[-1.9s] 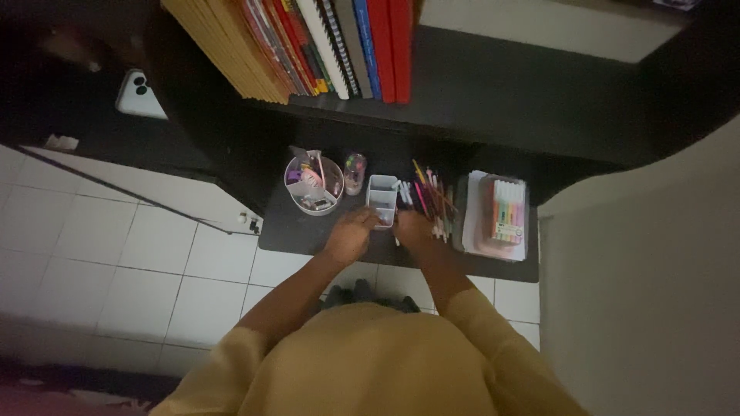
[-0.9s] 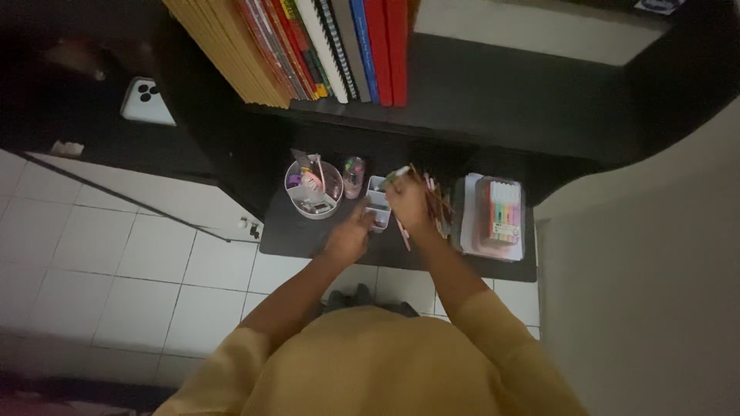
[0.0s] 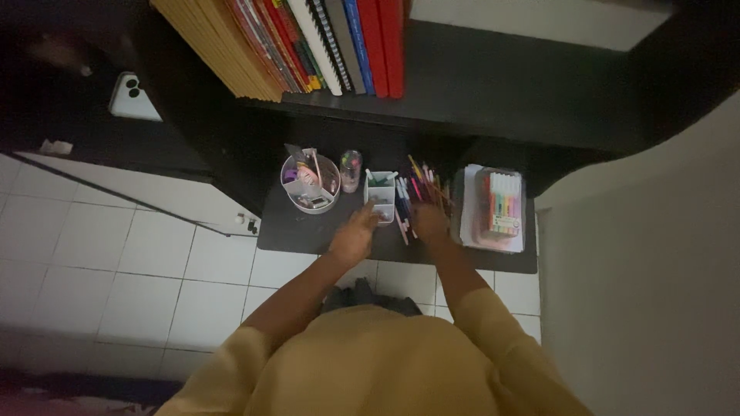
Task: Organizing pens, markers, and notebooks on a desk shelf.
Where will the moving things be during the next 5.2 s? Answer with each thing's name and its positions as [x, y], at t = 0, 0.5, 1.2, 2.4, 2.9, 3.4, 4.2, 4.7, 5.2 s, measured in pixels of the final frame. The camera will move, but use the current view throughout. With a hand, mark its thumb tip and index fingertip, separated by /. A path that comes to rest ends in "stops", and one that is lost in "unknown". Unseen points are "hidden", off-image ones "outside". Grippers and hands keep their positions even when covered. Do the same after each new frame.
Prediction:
dark blue marker with white cap: [401, 203] [401, 203] [401, 203] [401, 203] [401, 203] [406, 196] [390, 174] hidden hidden
left hand: [365, 235]/[377, 218] [369, 226]/[377, 196] [371, 220]/[376, 192] [365, 218]/[367, 190] [366, 221]/[371, 194] [365, 221]/[370, 195] [362, 214]/[367, 187] [361, 214]/[364, 188] [365, 216]/[370, 193]
right hand: [411, 214]/[412, 208] [410, 208]/[416, 206] [412, 197]/[421, 206] [421, 182]/[424, 183] [405, 220]/[411, 219] [406, 215]/[413, 212] [387, 181]/[391, 174] [412, 176]/[413, 166] [413, 217]/[418, 216]

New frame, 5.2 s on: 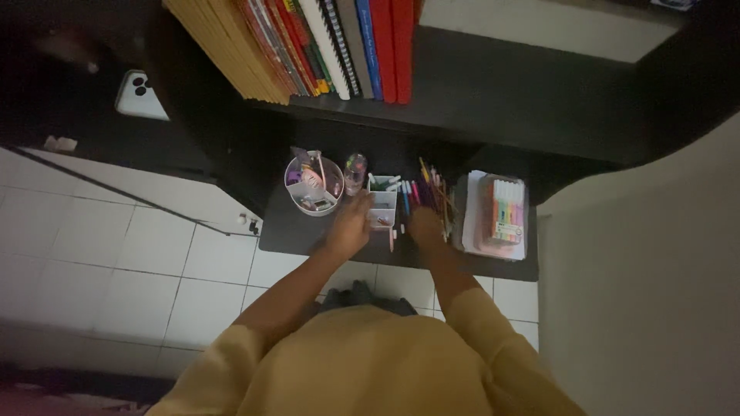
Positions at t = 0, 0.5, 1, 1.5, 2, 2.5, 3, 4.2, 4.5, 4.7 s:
light blue marker with white cap: [407, 201] [419, 188] [393, 176] hidden hidden hidden hidden hidden hidden hidden
brown marker with white cap: hidden hidden hidden hidden [405, 204] [410, 198] [430, 194] [378, 183] hidden hidden
right hand: [412, 220]/[418, 220] [414, 207]/[419, 208] [387, 183]/[387, 181] [388, 180]/[390, 178] [404, 221]/[406, 220] [403, 222]/[413, 221] [411, 202]/[414, 200] [388, 181]/[384, 173] [421, 187]/[419, 185] [406, 210]/[408, 207]

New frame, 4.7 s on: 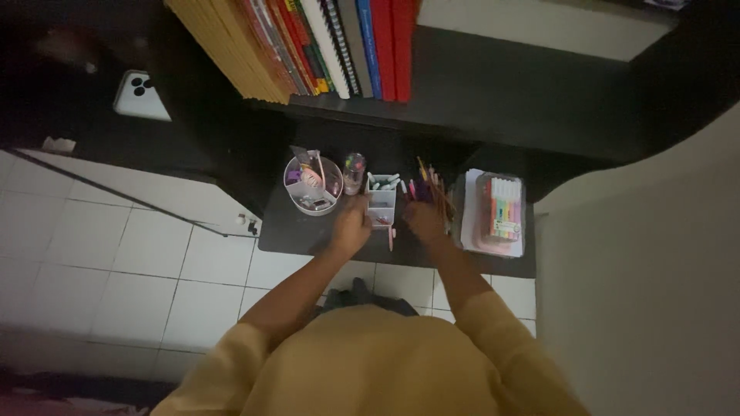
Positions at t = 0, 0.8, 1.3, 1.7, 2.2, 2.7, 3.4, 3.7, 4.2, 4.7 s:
black marker with white cap: [413, 201] [428, 185] [388, 177] [377, 181] hidden hidden hidden hidden hidden hidden
red marker with white cap: [407, 196] [407, 196] [407, 196] [407, 196] [411, 202] [427, 186] [389, 183] [378, 183] hidden hidden
left hand: [365, 215]/[369, 194] [366, 221]/[370, 198] [364, 218]/[370, 196] [367, 218]/[368, 193] [369, 215]/[374, 195] [368, 221]/[373, 197] [367, 217]/[370, 195] [365, 215]/[369, 193] [370, 217]/[374, 196] [402, 230]/[414, 212]
right hand: [403, 207]/[406, 203] [414, 198]/[424, 194] [385, 185]/[383, 177] [381, 182]/[382, 171] [413, 209]/[415, 211] [412, 207]/[419, 206] [389, 176]/[392, 167] [382, 172]/[386, 173] [440, 174]/[436, 172] [434, 216]/[433, 204]

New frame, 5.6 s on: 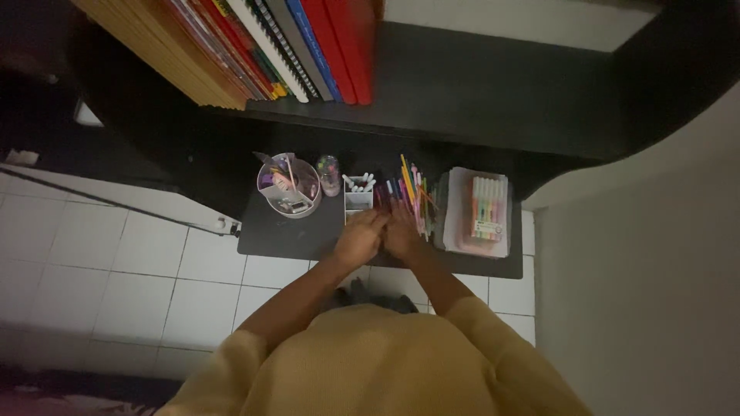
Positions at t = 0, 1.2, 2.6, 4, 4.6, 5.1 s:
pink marker with white cap: hidden hidden hidden [416, 194] [411, 198] [392, 168]
left hand: [376, 236]/[387, 216] [367, 230]/[375, 208] [355, 211]/[359, 189] [379, 240]/[392, 215] [377, 238]/[386, 218] [364, 231]/[373, 211]
right hand: [378, 230]/[381, 208] [399, 194]/[405, 191] [423, 179]/[419, 169] [403, 229]/[407, 213] [413, 208]/[420, 205] [385, 173]/[386, 168]

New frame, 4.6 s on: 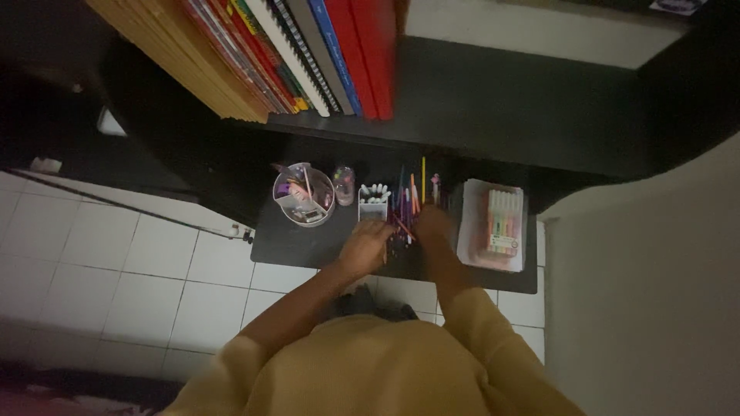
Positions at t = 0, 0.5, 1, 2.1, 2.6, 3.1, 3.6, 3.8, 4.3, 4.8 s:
pink marker with white cap: [417, 208] [399, 181] [373, 188] hidden hidden hidden hidden hidden hidden hidden
purple marker with white cap: [408, 207] [408, 207] [408, 207] [408, 207] [415, 201] [401, 181] [369, 181] [361, 188] hidden hidden
left hand: [383, 249]/[392, 229] [370, 242]/[379, 222] [367, 235]/[374, 223] [369, 244]/[384, 224] [370, 244]/[384, 223] [365, 231]/[372, 215] [357, 229]/[362, 213] [359, 226]/[364, 210] [363, 229]/[368, 213] [387, 243]/[402, 221]
right hand: [419, 217]/[427, 215] [393, 186]/[393, 180] [377, 189]/[374, 176] [408, 217]/[414, 213] [408, 221]/[423, 210] [387, 186]/[390, 182] [369, 185]/[374, 180] [365, 189]/[368, 173] [375, 190]/[369, 186] [443, 216]/[443, 208]

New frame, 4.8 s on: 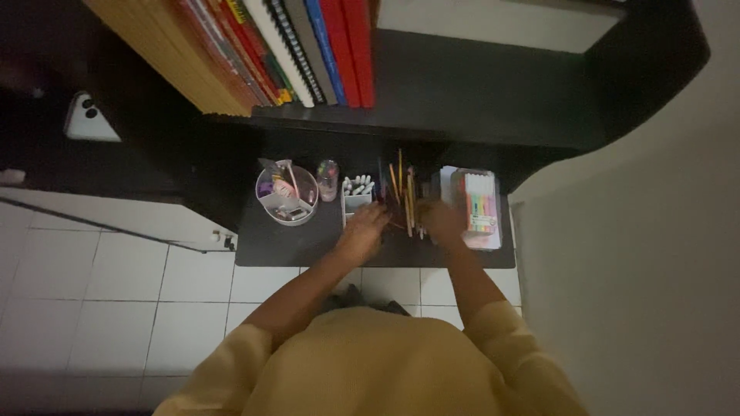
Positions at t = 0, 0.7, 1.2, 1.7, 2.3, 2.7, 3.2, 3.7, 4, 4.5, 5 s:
yellow marker with white cap: [412, 200] [409, 193] [406, 190] [415, 180] [372, 174] [365, 167] [348, 177] hidden hidden hidden hidden
left hand: [375, 236]/[387, 214] [375, 239]/[388, 217] [372, 243]/[387, 221] [364, 233]/[375, 216] [349, 224]/[354, 210] [350, 225]/[356, 206] [349, 227]/[356, 206] [348, 226]/[354, 207] [352, 227]/[358, 211] [375, 241]/[386, 215] [370, 248]/[384, 220]
right hand: [425, 206]/[424, 198] [406, 210]/[414, 206] [398, 205]/[408, 209] [399, 190]/[398, 186] [362, 190]/[363, 183] [357, 177]/[361, 170] [357, 174]/[361, 166] [356, 178]/[357, 176] [384, 179]/[381, 173] [412, 215]/[409, 211] [398, 221]/[399, 208]

